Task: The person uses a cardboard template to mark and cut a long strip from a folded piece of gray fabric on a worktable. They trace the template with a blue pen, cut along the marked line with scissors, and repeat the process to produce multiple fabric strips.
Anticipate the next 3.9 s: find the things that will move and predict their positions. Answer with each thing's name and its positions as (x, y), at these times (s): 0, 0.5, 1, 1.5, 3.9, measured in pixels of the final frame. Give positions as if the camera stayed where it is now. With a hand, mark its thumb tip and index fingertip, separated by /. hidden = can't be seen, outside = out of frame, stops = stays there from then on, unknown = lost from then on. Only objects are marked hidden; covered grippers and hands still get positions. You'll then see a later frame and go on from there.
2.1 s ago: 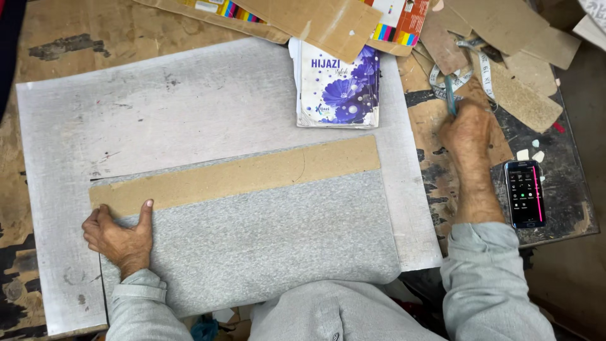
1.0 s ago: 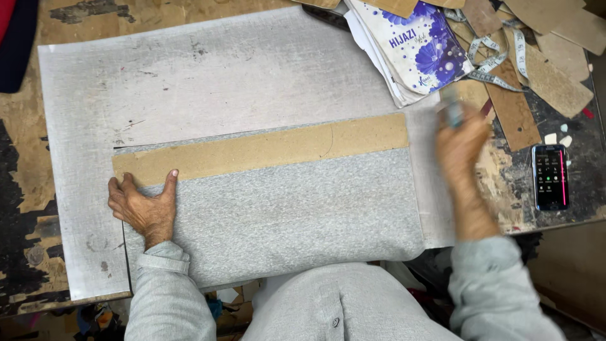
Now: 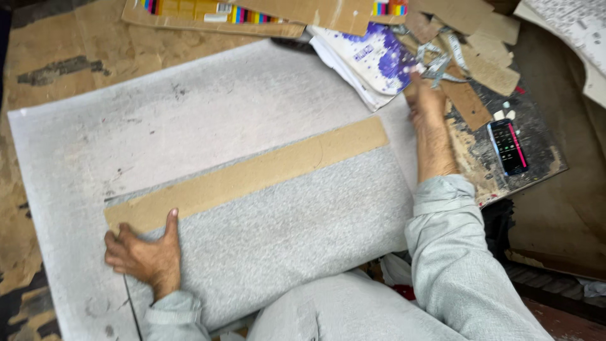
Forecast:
blue pen-shaped cutter: (428, 128) (485, 105) (551, 79) (509, 21) hidden
white notebook with purple flowers: (367, 63) (414, 75) (483, 38) outside hidden
left hand: (175, 206)/(118, 222) (171, 221)/(116, 236) (164, 210)/(109, 225) (171, 205)/(114, 221) (117, 291)/(108, 285)
right hand: (409, 49)/(415, 66) (441, 81)/(442, 75) (523, 59)/(517, 47) (490, 7)/(487, 14) (374, 163)/(368, 159)

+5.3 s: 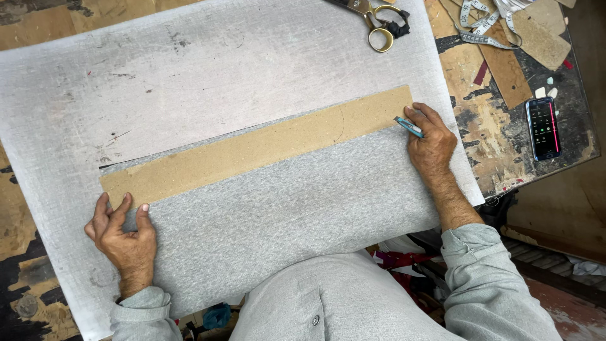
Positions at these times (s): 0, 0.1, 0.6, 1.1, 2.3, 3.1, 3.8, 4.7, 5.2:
blue pen-shaped cutter: (411, 128) (410, 127) (415, 122) (256, 159) (226, 137) (254, 128) (275, 122) (192, 70) (100, 150)
long cardboard template: (260, 147) (260, 147) (274, 141) (287, 138) (271, 141) (247, 158) (272, 144) (250, 146) (233, 146)
thin fabric offcut: hidden hidden hidden hidden (208, 161) (208, 161) (208, 161) (250, 88) (176, 71)
left hand: (147, 205)/(132, 194) (147, 204)/(133, 195) (175, 187)/(135, 194) (196, 180)/(120, 183) (191, 180)/(115, 185) (257, 161)/(248, 147) (253, 162)/(245, 144) (241, 160)/(197, 141) (224, 159)/(198, 147)
right hand: (409, 119)/(408, 109) (409, 119)/(409, 109) (405, 127)/(409, 111) (253, 146)/(243, 154) (196, 150)/(179, 145) (393, 96)/(382, 96) (271, 130)/(270, 112) (188, 86)/(180, 71) (112, 162)/(94, 157)

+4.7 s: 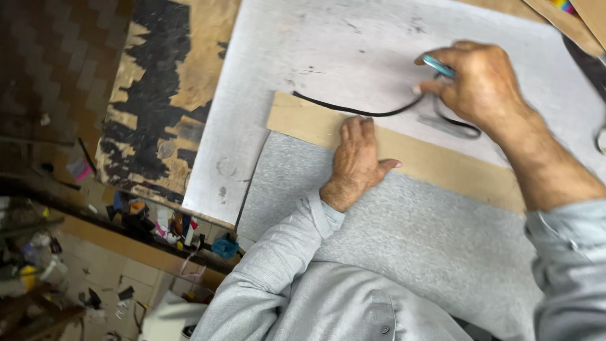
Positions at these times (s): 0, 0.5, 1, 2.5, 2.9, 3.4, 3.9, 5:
blue pen-shaped cutter: (439, 66) (298, 78) (300, 55) (580, 233) hidden hidden hidden (577, 240)
long cardboard template: (402, 153) (384, 141) (385, 138) (415, 165) (420, 162) (420, 160) (427, 162) (411, 163)
thin fabric offcut: (420, 99) (369, 45) (371, 40) (495, 269) stops
left hand: (398, 162)/(372, 122) (382, 151)/(367, 126) (382, 150)/(366, 126) (333, 161)/(334, 130) (273, 144)/(258, 141) (268, 137)/(265, 108) (286, 139)/(292, 105) (274, 143)/(280, 112)
right hand: (421, 76)/(428, 60) (298, 93)/(289, 81) (291, 65)/(289, 60) (565, 217)/(589, 214) unknown

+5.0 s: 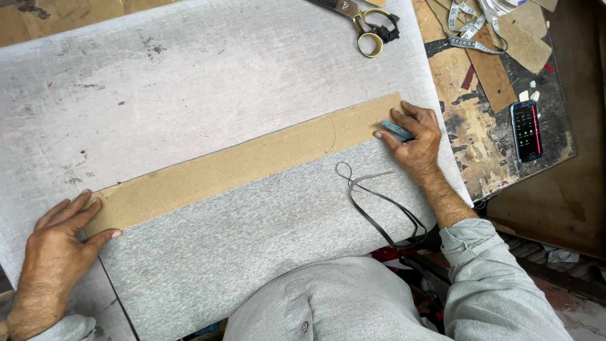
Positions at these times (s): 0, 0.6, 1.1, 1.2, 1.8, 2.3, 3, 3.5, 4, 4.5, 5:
blue pen-shaped cutter: (398, 131) (394, 130) (394, 129) (395, 129) (399, 161) (431, 275) (416, 187) (407, 186) (400, 190) (392, 190) (436, 149)
long cardboard template: (248, 162) (250, 160) (251, 159) (250, 160) (245, 159) (247, 155) (266, 151) stops
thin fabric offcut: (374, 197) (374, 197) (374, 197) (374, 197) (374, 197) (432, 238) hidden hidden hidden hidden hidden
left hand: (116, 237)/(96, 206) (115, 238)/(93, 208) (123, 234)/(98, 205) (128, 230)/(102, 207) (164, 219)/(148, 189) (164, 216)/(148, 188) (176, 215)/(162, 184) stops
right hand: (377, 134)/(394, 113) (373, 137)/(393, 112) (374, 137)/(393, 111) (374, 136)/(393, 110) (369, 180)/(389, 144) (434, 277)/(434, 276) (412, 178)/(402, 159) (406, 174)/(395, 154) (399, 180)/(386, 161) (389, 179)/(377, 160) (433, 154)/(431, 157)

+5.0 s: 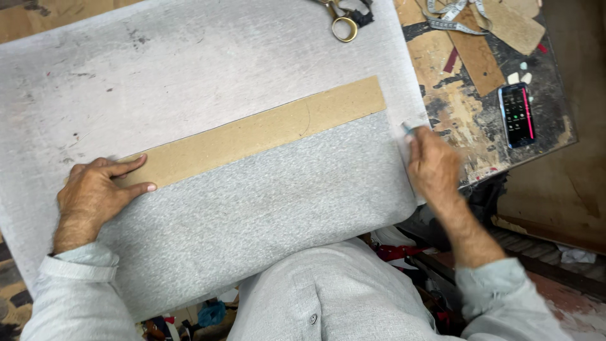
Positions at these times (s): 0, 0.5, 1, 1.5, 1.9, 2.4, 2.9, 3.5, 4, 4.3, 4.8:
blue pen-shaped cutter: (409, 132) (463, 152) (461, 156) (412, 105) (423, 93) (426, 185) (336, 197) (347, 184) (289, 133) (241, 137) (136, 194)
long cardboard template: (244, 138) (239, 142) (237, 141) (235, 141) (236, 139) (233, 140) (236, 139) (248, 135) (233, 139) (188, 153) (182, 154)
left hand: (151, 194)/(141, 164) (150, 196)/(136, 167) (151, 195)/(138, 166) (151, 198)/(141, 168) (151, 196)/(139, 168) (151, 196)/(138, 167) (153, 197)/(141, 167) (155, 194)/(144, 163) (112, 192)/(126, 174) (98, 184)/(106, 176) (112, 179)/(113, 173)
right hand: (406, 136)/(405, 140) (414, 127)/(427, 132) (414, 125)/(425, 134) (382, 107)/(395, 104) (398, 93)/(400, 98) (414, 185)/(402, 170) (340, 198)/(325, 186) (350, 183)/(332, 168) (281, 139)/(289, 128) (235, 149)/(240, 145) (99, 211)/(88, 209)

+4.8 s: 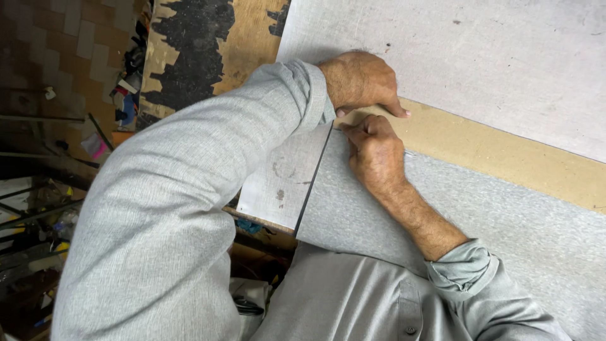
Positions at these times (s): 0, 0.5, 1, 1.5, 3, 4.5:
blue pen-shaped cutter: (403, 152) (397, 150) (476, 178) (561, 208) outside outside
long cardboard template: (488, 152) (508, 156) (534, 162) (544, 171) (570, 172) (485, 209)
wide gray fabric strip: hidden hidden hidden hidden (520, 184) (576, 95)
left hand: (386, 116)/(379, 107) (391, 118)/(383, 110) (400, 120)/(386, 112) (519, 168)/(569, 181) (366, 128)/(369, 94) (318, 156)/(308, 137)
right hand: (352, 138)/(347, 130) (356, 135)/(344, 124) (494, 172)/(486, 169) (517, 191)/(502, 179) outside outside

